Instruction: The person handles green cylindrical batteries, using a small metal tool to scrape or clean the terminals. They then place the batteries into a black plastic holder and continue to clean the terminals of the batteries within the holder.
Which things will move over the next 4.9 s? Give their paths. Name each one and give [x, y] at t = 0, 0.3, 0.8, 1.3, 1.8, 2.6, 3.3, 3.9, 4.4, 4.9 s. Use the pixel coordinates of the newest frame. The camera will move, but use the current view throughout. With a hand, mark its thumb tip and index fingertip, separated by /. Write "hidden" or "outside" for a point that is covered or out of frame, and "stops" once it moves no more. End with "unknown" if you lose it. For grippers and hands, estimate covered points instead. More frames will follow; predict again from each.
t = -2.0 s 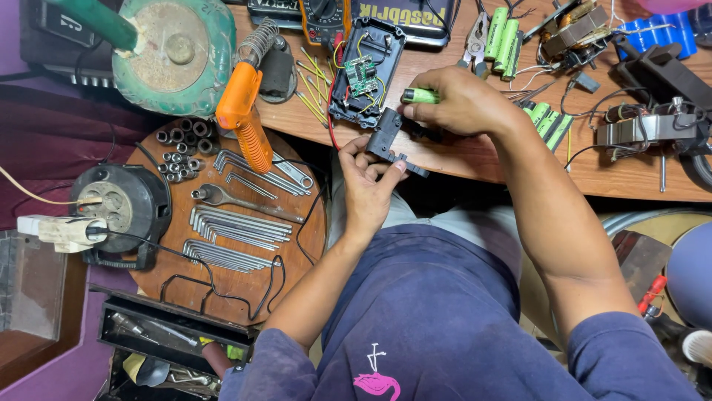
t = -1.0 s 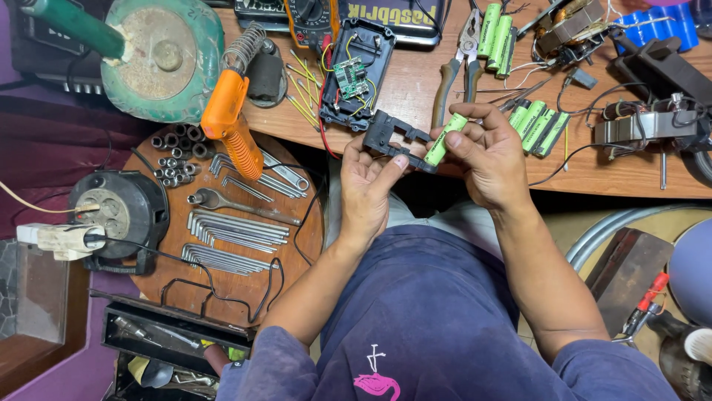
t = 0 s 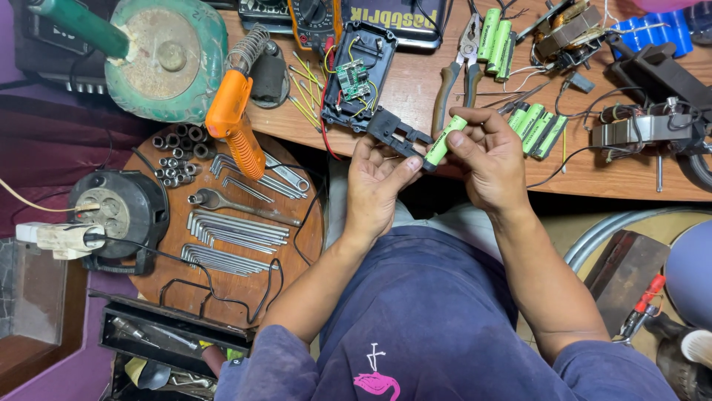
black plastic battery holder: [399, 147] [397, 146] [391, 145] [391, 148] [395, 145] [417, 151] [431, 162] [440, 158] [441, 157] [446, 159]
black plastic battery holder: [404, 127] [404, 127] [404, 127] [404, 127] [404, 127] [404, 127] [404, 127] [404, 127] [404, 127] [420, 134]
green cylindrical battery: [445, 140] [443, 141] [438, 149] [455, 135] [456, 152] [469, 148] [479, 157] stops
left hand: [420, 158]/[394, 132] [421, 158]/[394, 131] [415, 163]/[388, 124] [411, 161]/[386, 129] [414, 161]/[391, 127] [436, 167]/[415, 135] [450, 174]/[439, 145] [418, 166]/[419, 148] [409, 168]/[414, 144] [403, 139]/[416, 123]
right hand: [452, 135]/[457, 113] [451, 140]/[457, 108] [442, 156]/[450, 124] [457, 145]/[467, 118] [444, 159]/[445, 141] [448, 167]/[454, 130] [459, 172]/[463, 131] [459, 169]/[460, 136] [465, 173]/[468, 128] [528, 140]/[522, 121]

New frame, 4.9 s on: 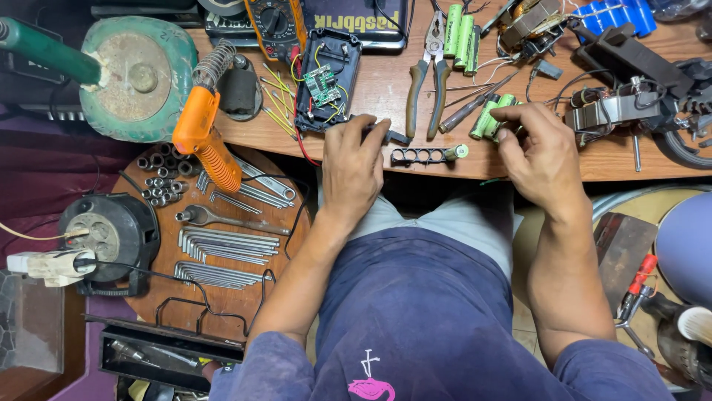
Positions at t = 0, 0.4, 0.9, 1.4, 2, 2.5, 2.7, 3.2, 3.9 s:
black plastic battery holder: [392, 135] [396, 138] [395, 87] [394, 76] [381, 105] stops
green cylindrical battery: [455, 153] [455, 153] [455, 153] [455, 153] [457, 151] [468, 137] [468, 135] [452, 156] [462, 134]
left hand: [378, 140]/[388, 124] [375, 132]/[375, 133] [380, 108]/[374, 97] [382, 88]/[373, 83] [402, 168]/[402, 145] [404, 150]/[401, 138] [404, 152]/[400, 138] [394, 169]/[401, 146] [402, 160]/[400, 138]
right hand: [502, 132]/[495, 113] [489, 133]/[485, 117] [518, 116]/[506, 106] [496, 128]/[491, 119] [445, 164]/[444, 137] [456, 163]/[446, 123] [455, 161]/[447, 120] [440, 166]/[436, 140] [458, 161]/[454, 134]

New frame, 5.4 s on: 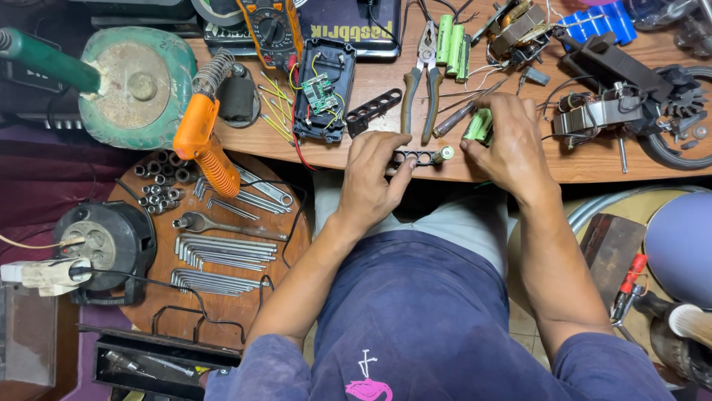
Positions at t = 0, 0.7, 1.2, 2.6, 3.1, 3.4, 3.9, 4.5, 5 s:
green cylindrical battery: [476, 126] [437, 184] [422, 168] [410, 180] [385, 169] [390, 170] [381, 163] [383, 180] [383, 186]
thin metal scraping tool: [462, 96] [462, 96] [462, 96] [462, 96] [454, 100] [450, 98] [456, 97] [508, 172] [468, 180]
left hand: [414, 160]/[411, 138] [436, 192]/[439, 171] [412, 172]/[404, 148] [420, 194]/[405, 164] [398, 169]/[398, 142] [406, 175]/[407, 145] [399, 170]/[398, 140] [394, 185]/[421, 168] [397, 191]/[413, 173]
right hand: [470, 147]/[479, 106] [450, 186]/[445, 161] [442, 193]/[444, 164] [422, 198]/[423, 176] [467, 106]/[465, 93] [458, 104]/[458, 89] [471, 89]/[476, 94] [492, 185]/[488, 154] [441, 178]/[448, 173]

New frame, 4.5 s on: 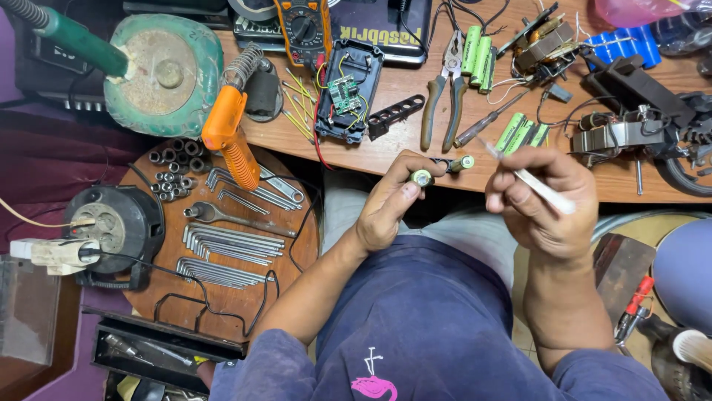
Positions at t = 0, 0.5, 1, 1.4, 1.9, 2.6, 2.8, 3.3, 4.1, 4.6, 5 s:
thin metal scraping tool: [532, 180] [490, 185] [491, 197] [491, 198] [493, 196] [492, 197] [492, 200] stops
left hand: [415, 186]/[441, 171] [416, 192]/[433, 175] [416, 192]/[433, 175] [415, 191]/[433, 175] [418, 192]/[436, 177] [416, 189]/[435, 175] [418, 193]/[438, 178] stops
right hand: [513, 192]/[511, 162] [462, 182]/[469, 178] [453, 190]/[461, 189] [449, 191]/[459, 191] [454, 189]/[463, 189] [451, 189]/[460, 189] [451, 192]/[459, 191] [450, 193]/[456, 193] [444, 193]/[453, 193] [449, 196]/[456, 197] [453, 195]/[459, 197]

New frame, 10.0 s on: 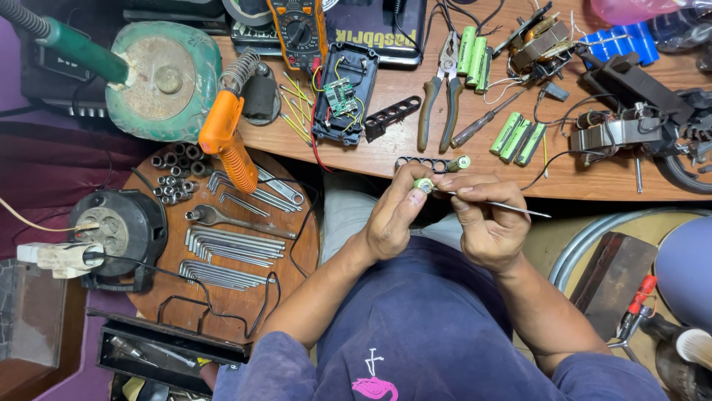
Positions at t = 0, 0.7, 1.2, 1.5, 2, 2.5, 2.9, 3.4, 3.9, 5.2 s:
green cylindrical battery: [423, 186] [426, 186] [431, 198] [437, 207] [430, 190] stops
thin metal scraping tool: [492, 203] [496, 199] [515, 214] [520, 229] [506, 210] [505, 211] [502, 210] stops
left hand: [417, 192]/[436, 181] [423, 194]/[441, 184] [427, 205]/[449, 192] [434, 217]/[452, 196] [427, 197]/[446, 184] [427, 198]/[445, 184] [425, 195]/[443, 181] [427, 198]/[445, 183] [426, 194]/[444, 180] [422, 194]/[441, 180]
right hand: [449, 193]/[457, 194] [456, 191]/[464, 191] [474, 208]/[484, 209] [478, 221]/[489, 223] [463, 200]/[472, 202] [463, 203]/[470, 203] [462, 200]/[470, 201] [463, 197]/[472, 198] [461, 198]/[469, 199] [458, 200]/[467, 201]

